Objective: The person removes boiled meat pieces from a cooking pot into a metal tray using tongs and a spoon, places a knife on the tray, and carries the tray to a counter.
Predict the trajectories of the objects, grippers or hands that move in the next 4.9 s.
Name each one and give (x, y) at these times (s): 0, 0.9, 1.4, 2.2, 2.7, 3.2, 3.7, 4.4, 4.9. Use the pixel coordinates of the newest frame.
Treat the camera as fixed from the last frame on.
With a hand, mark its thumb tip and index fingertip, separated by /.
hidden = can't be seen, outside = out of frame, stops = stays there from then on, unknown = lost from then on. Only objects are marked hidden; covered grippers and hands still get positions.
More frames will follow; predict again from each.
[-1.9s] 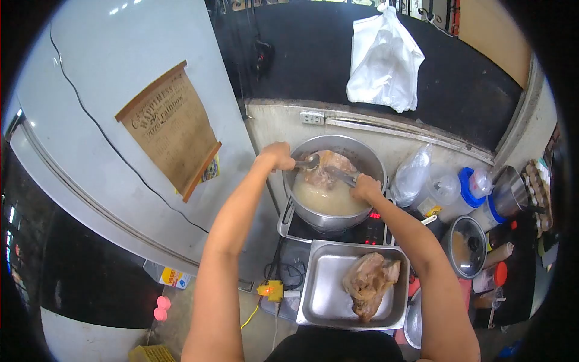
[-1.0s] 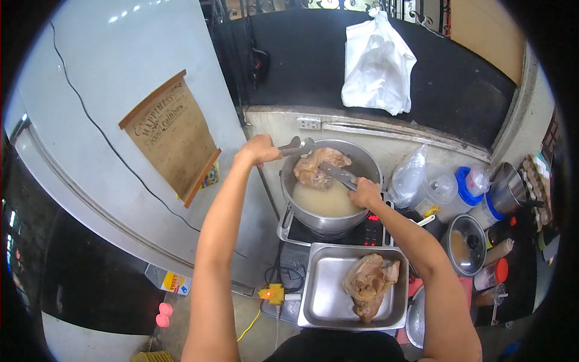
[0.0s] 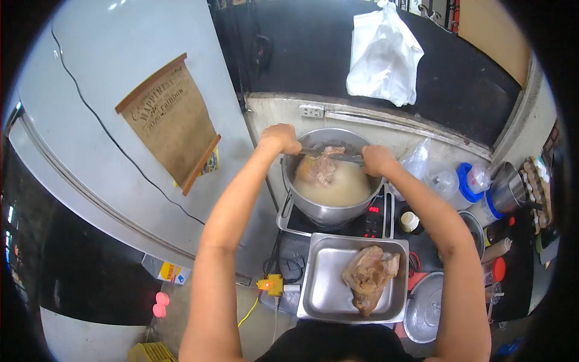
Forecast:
metal tongs: (306, 152) (309, 168) (309, 171) (312, 169) (309, 169) (307, 163) (304, 149) (291, 140) (287, 132)
steel kitchen knife: (351, 158) (340, 165) (343, 156) (341, 162) (342, 172) (344, 175) (343, 172) (344, 169) (344, 165)
large pink boiled meat piece: (318, 169) (323, 172) (324, 172) (327, 167) (329, 164) (331, 163) (325, 162) (320, 157) (318, 150)
left hand: (294, 150)/(283, 145) (301, 173)/(299, 163) (302, 173)/(301, 165) (304, 170)/(304, 162) (305, 174)/(304, 162) (303, 173)/(300, 161) (293, 154)/(280, 149) (287, 142)/(275, 145) (282, 133)/(270, 140)
right hand: (367, 166)/(367, 158) (350, 160)/(359, 153) (359, 149)/(364, 149) (349, 159)/(357, 154) (354, 174)/(358, 175) (355, 182)/(356, 177) (347, 182)/(357, 177) (349, 181)/(357, 178) (349, 179)/(358, 173)

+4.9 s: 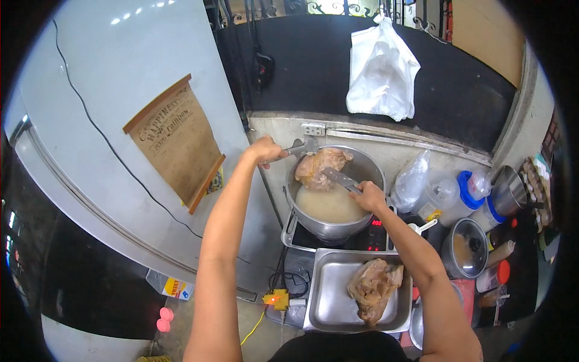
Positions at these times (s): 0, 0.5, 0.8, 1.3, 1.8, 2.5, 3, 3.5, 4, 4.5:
metal tongs: (290, 151) (284, 154) (284, 149) (287, 141) (298, 148) (341, 205) (349, 278) (328, 301) (323, 306) (333, 322)
steel kitchen knife: (346, 182) (347, 181) (348, 178) (352, 181) (358, 189) (388, 232) (397, 270) (380, 292) (387, 290) (394, 315)
large pink boiled meat piece: (320, 168) (321, 166) (322, 161) (325, 157) (331, 161) (356, 205) (368, 254) (348, 285) (348, 288) (361, 292)
left hand: (285, 153)/(273, 159) (281, 155)/(272, 161) (282, 150)/(271, 155) (286, 138)/(274, 148) (293, 146)/(282, 155) (327, 222)/(309, 213) (338, 306)/(321, 284) (323, 319)/(310, 309) (317, 325)/(308, 317) (327, 340)/(320, 332)
right hand: (351, 195)/(359, 188) (354, 195)/(361, 190) (357, 194)/(365, 189) (360, 201)/(367, 196) (366, 212)/(370, 207) (398, 257)/(401, 251) (410, 297)/(412, 288) (397, 306)/(400, 296) (408, 299)/(408, 287) (412, 323)/(413, 313)

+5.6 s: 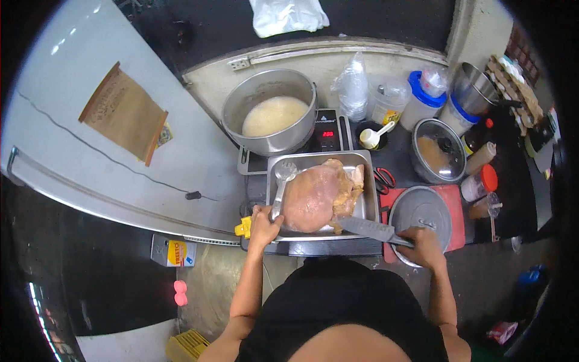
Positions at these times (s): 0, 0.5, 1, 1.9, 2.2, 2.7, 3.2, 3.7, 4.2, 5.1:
metal tongs: (280, 192) (278, 199) (278, 194) (274, 192) (294, 189) (440, 244) (493, 277) (518, 265) (548, 250) hidden
steel kitchen knife: (376, 232) (361, 202) (359, 209) (359, 220) (377, 242) (447, 307) (465, 333) (489, 314) (524, 302) hidden
large pink boiled meat piece: (312, 196) (312, 196) (312, 196) (315, 202) (337, 209) (451, 273) (485, 303) (509, 285) (540, 270) hidden
rectangular metal tray: (321, 195) (321, 195) (320, 197) (320, 204) (344, 214) (448, 274) (482, 306) (507, 290) (540, 272) hidden
brown bony boiled meat piece: (348, 193) (348, 193) (348, 193) (344, 220) (366, 236) (452, 301) (475, 324) (499, 304) (530, 290) hidden
left hand: (282, 218)/(273, 209) (266, 204)/(261, 196) (281, 212)/(270, 210) (273, 211)/(272, 206) (290, 212)/(289, 208) (427, 259)/(427, 254) (483, 285)/(483, 279) (511, 270)/(512, 263) (543, 257)/(543, 253) unknown
right hand: (401, 249)/(403, 236) (365, 235)/(373, 221) (371, 217)/(380, 209) (374, 206)/(374, 216) (399, 231)/(396, 243) (467, 308)/(460, 317) (477, 338)/(470, 344) (498, 320)/(493, 324) unknown

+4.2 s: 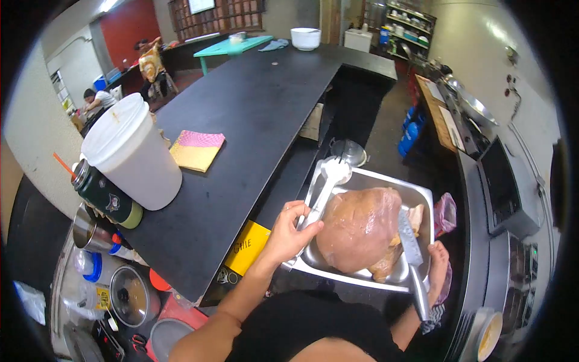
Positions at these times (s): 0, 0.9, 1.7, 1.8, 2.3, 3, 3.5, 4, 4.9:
metal tongs: (321, 197) (259, 106) (246, 103) (243, 104) (253, 85) (261, 87) (263, 80) (271, 85) (272, 89)
steel kitchen knife: (413, 260) (341, 90) (302, 83) stops
large pink boiled meat piece: (358, 228) (293, 102) (265, 103) stops
rectangular metal tray: (364, 228) (306, 102) (277, 100) (276, 101) (272, 107) stops
brown bony boiled meat piece: (389, 255) (322, 101) (292, 98) stops
left hand: (320, 226)/(314, 219) (263, 99)/(262, 106) (249, 99)/(250, 105) (247, 101)/(247, 105) (261, 79)/(257, 87) (270, 105)/(261, 96) (271, 101)/(261, 93) (280, 107)/(269, 99) (279, 110)/(267, 103)
right hand: (431, 246)/(431, 253) (335, 81)/(335, 86) (302, 71)/(302, 78) (298, 73)/(299, 80) (302, 73)/(303, 78) stops

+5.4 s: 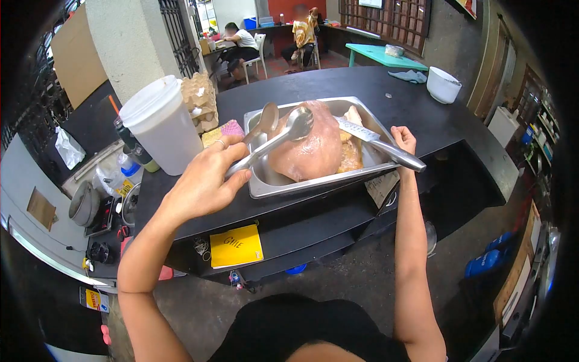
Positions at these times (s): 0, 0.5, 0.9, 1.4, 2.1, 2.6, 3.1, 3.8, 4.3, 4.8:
metal tongs: (262, 145) (264, 147) (263, 148) (261, 149) (260, 151) (261, 152) (257, 148) (149, 209) (78, 267) (90, 305)
left hand: (245, 175)/(242, 160) (247, 177)/(245, 161) (246, 177)/(245, 160) (247, 178)/(247, 160) (247, 177)/(244, 161) (247, 179)/(246, 161) (246, 174)/(244, 160) (140, 222)/(151, 213) (77, 276)/(81, 274) (91, 312)/(94, 310)
right hand: (394, 126)/(392, 133) (393, 127)/(392, 133) (393, 126)/(393, 132) (393, 126)/(393, 132) (393, 127)/(392, 133) (394, 126)/(393, 132) (394, 126)/(393, 133) (416, 149)/(417, 143) (300, 279)/(301, 284) (149, 296)/(152, 296)

